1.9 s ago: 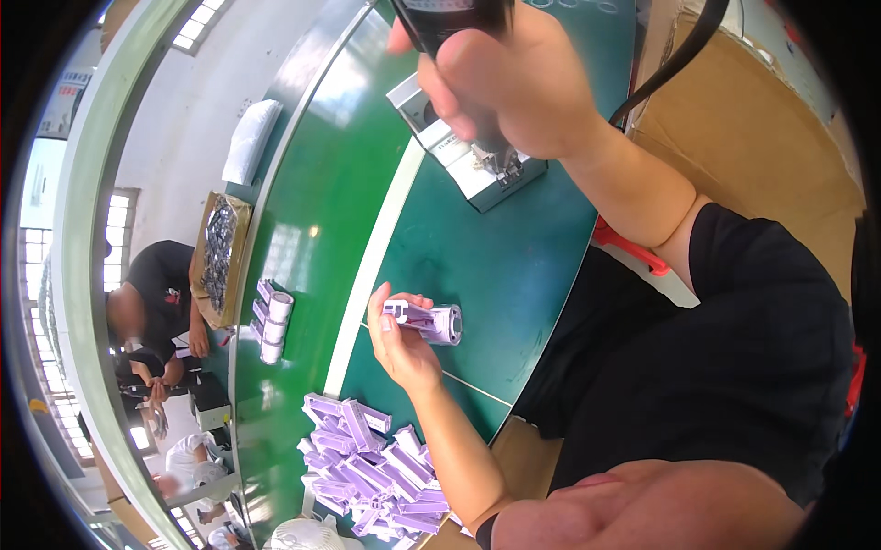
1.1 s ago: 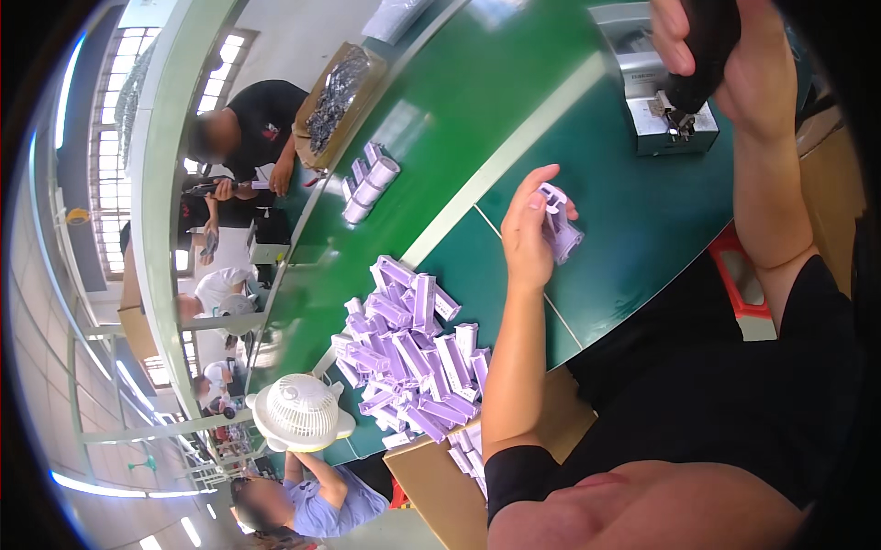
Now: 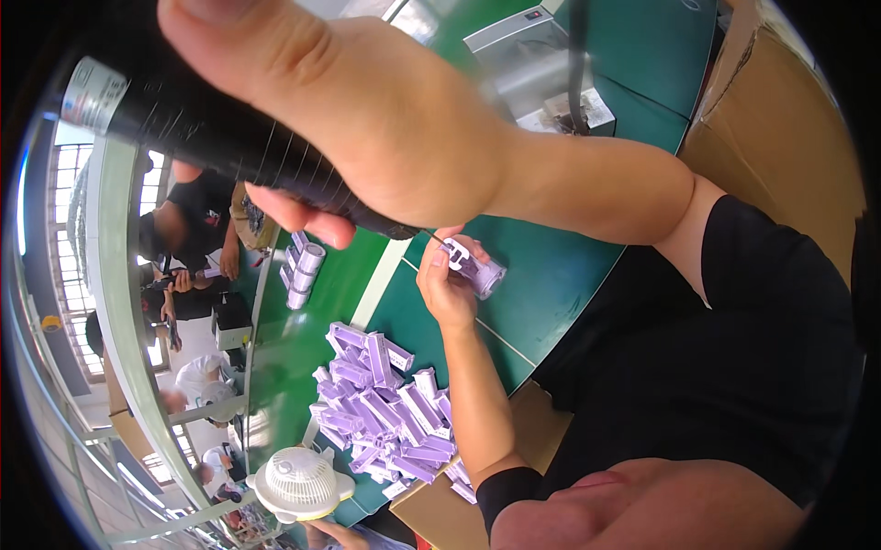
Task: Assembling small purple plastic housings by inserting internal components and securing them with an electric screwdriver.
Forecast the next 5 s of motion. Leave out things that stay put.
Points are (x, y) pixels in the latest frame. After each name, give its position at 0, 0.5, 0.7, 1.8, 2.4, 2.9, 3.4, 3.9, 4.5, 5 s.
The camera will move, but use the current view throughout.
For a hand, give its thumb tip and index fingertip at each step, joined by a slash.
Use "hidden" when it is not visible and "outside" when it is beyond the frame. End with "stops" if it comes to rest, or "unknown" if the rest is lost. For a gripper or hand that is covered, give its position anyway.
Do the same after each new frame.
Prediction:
black electric screwdriver: (227, 137) (274, 183) (289, 202) (316, 211) (337, 136) (452, 68) (553, 32) (620, 20) stops
purple mini fan assembly: (472, 267) (482, 263) (485, 259) (432, 285) (454, 286) (454, 277) (337, 244) (288, 286) (269, 295) (269, 295)
purple plastic handle housing: hidden hidden hidden hidden hidden hidden hidden hidden (374, 345) (421, 232)
left hand: (438, 250)/(457, 220) (434, 258)/(458, 239) (432, 262)/(456, 245) (436, 254)/(462, 243) (447, 244)/(468, 221) (507, 297)/(467, 251) (372, 257)/(338, 262) (308, 283)/(285, 300) (389, 352)/(365, 345) (430, 232)/(411, 212)
right hand: outside/(283, 198) (262, 143)/(287, 239) (295, 165)/(312, 243) (315, 192)/(343, 261) outside/(266, 168) unknown

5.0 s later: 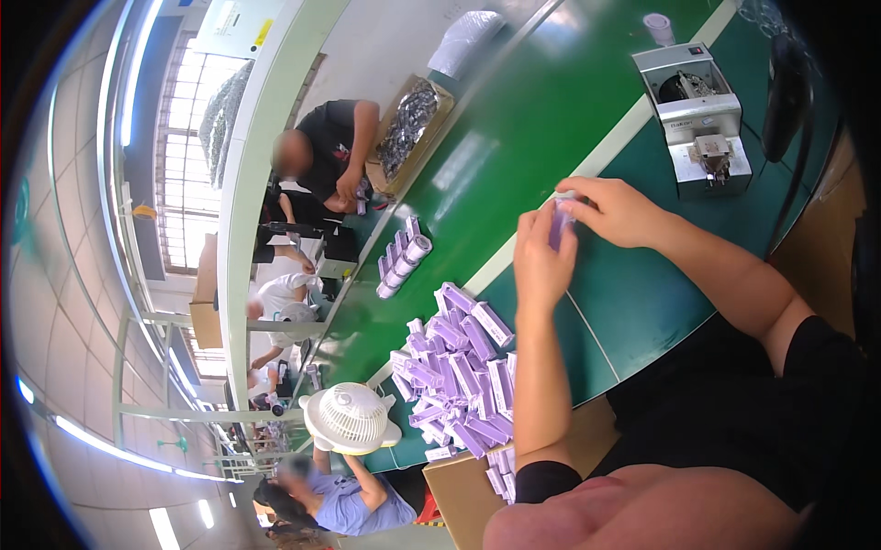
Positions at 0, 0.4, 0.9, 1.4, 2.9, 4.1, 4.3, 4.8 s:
purple plastic handle housing: (560, 223) (580, 204) (579, 224) (586, 223) (589, 219) (587, 221) (595, 207) (595, 207)
left hand: (568, 225)/(554, 201) (578, 227)/(553, 208) (572, 232)/(572, 216) (579, 233)/(575, 218) (585, 242)/(584, 219) (580, 247)/(581, 221) (584, 239)/(585, 215) (583, 237)/(582, 216)
right hand: (574, 202)/(566, 185) (590, 172)/(587, 171) (583, 201)/(582, 210) (587, 200)/(589, 207) (586, 198)/(582, 200) (589, 200)/(581, 196) (599, 182)/(590, 180) (598, 181)/(590, 178)

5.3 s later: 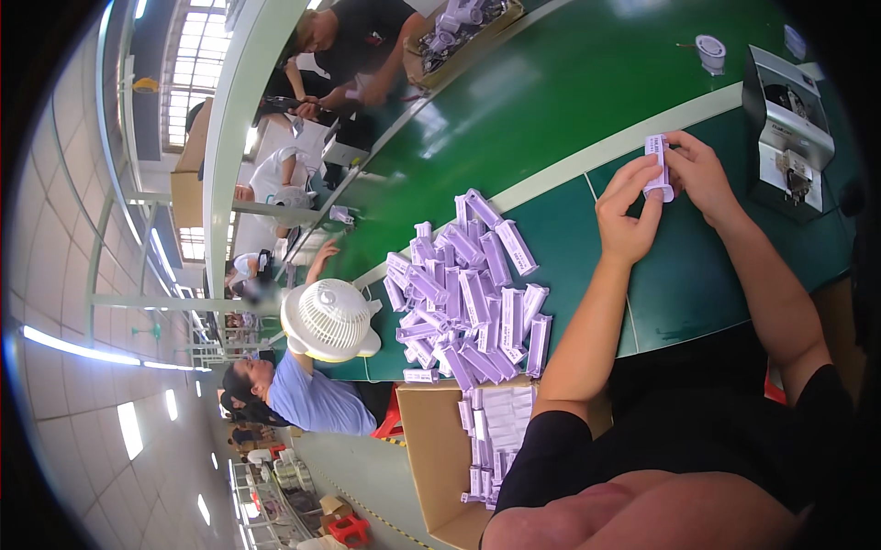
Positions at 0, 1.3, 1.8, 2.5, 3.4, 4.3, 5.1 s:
purple plastic handle housing: (658, 168) (656, 167) (654, 168) (649, 162) (592, 152) (554, 165) (525, 184)
round purple fan head with wires: (710, 54) (710, 54) (710, 54) (710, 54) (710, 54) hidden (630, 201)
left hand: (655, 190)/(657, 167) (652, 190)/(655, 167) (652, 189)/(653, 165) (651, 186)/(637, 151) (596, 175)/(567, 146) (562, 172)/(531, 156) (524, 187)/(523, 174)
right hand: (664, 146)/(654, 142) (662, 149)/(653, 143) (661, 150)/(652, 144) (660, 148)/(651, 129) (595, 469)/(509, 486) (621, 81)/(625, 45) (639, 223)/(621, 188)

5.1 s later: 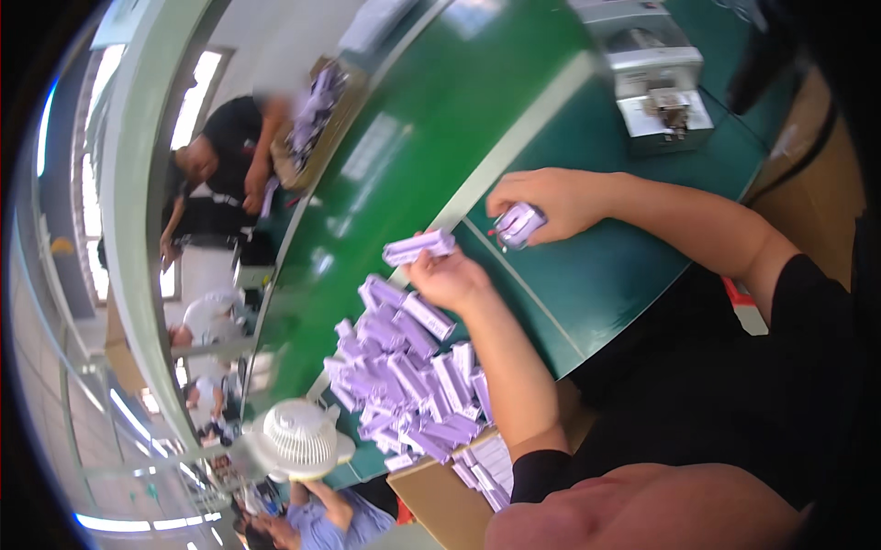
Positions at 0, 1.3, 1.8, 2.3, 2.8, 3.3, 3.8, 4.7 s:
purple plastic handle housing: (418, 247) (454, 225) (459, 220) (463, 219) (467, 220) (486, 213) (480, 215) (487, 213)
round purple fan head with wires: (519, 224) (556, 190) stops
left hand: (418, 251)/(413, 239) (470, 231)/(411, 212) (473, 228)/(423, 202) (476, 228)/(425, 202) (481, 229)/(430, 199) (505, 221)/(450, 190) (496, 221)/(445, 195) (508, 221)/(462, 192)
right hand: (536, 240)/(504, 216) (514, 218)/(525, 215) (513, 223)/(513, 220) (517, 227)/(515, 222) (520, 228)/(517, 222) (544, 235)/(523, 200) stops

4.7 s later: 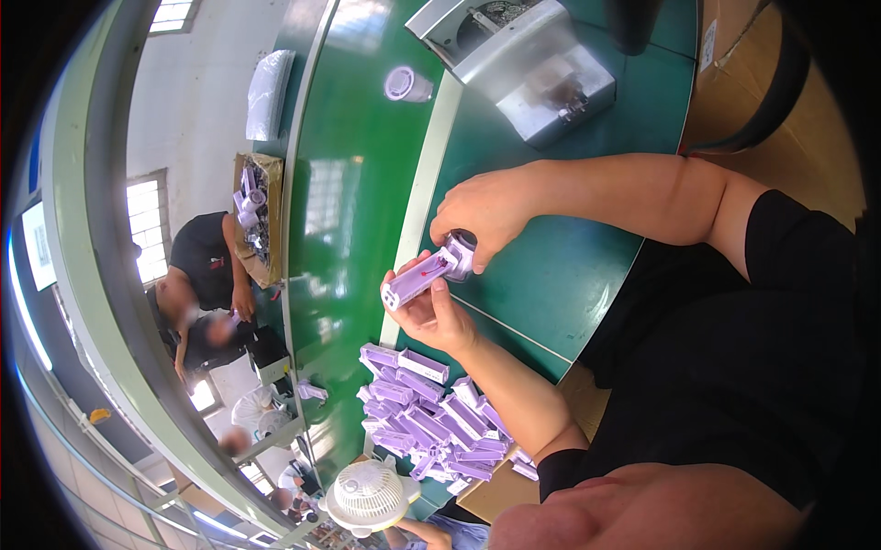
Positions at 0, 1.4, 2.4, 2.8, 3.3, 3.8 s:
black electric screwdriver: (632, 19) (632, 19) outside outside (476, 13) (143, 320)
purple plastic handle housing: (418, 279) (431, 283) (466, 254) (468, 257) (475, 242) (476, 245)
round purple fan head with wires: (458, 254) (465, 270) (506, 255) stops
left hand: (439, 278)/(388, 270) (444, 282)/(427, 264) (473, 276)/(467, 232) (431, 264)/(475, 232) (437, 242)/(481, 218) (437, 246)/(479, 220)

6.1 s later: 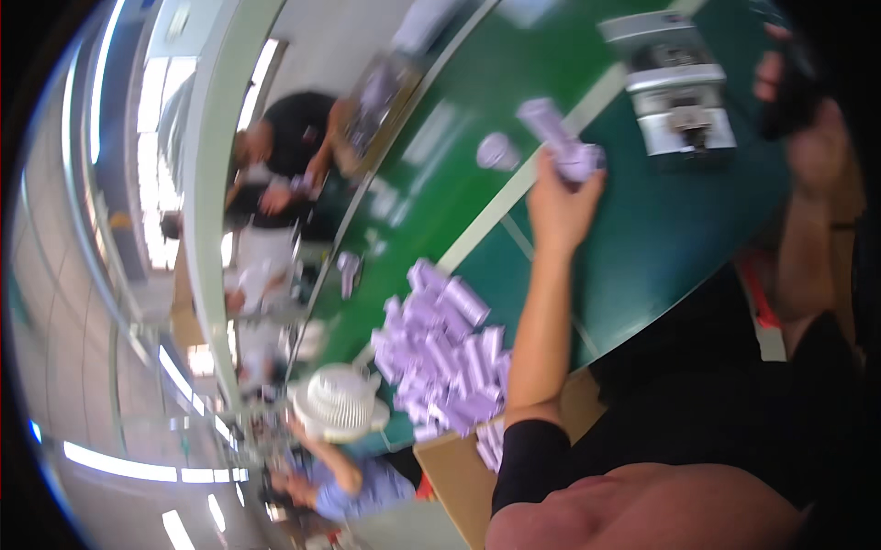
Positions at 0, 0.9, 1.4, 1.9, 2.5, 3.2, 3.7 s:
black electric screwdriver: (794, 85) (768, 101) hidden hidden hidden hidden hidden
purple plastic handle housing: (548, 126) (495, 68) hidden hidden hidden hidden hidden
round purple fan head with wires: (581, 162) (508, 88) hidden hidden hidden hidden hidden
round purple fan head with wires: (497, 153) (497, 153) (482, 171) (594, 214) (603, 240) (604, 239) (599, 245)
purple plastic handle housing: (508, 376) (508, 376) (508, 376) (508, 376) (508, 376) (514, 352) (521, 213)
left hand: (596, 173)/(559, 149) (511, 89)/(469, 90) (502, 173)/(464, 170) (608, 231)/(592, 190) (533, 347)/(499, 332) (515, 352)/(495, 334) (502, 209)/(491, 201)

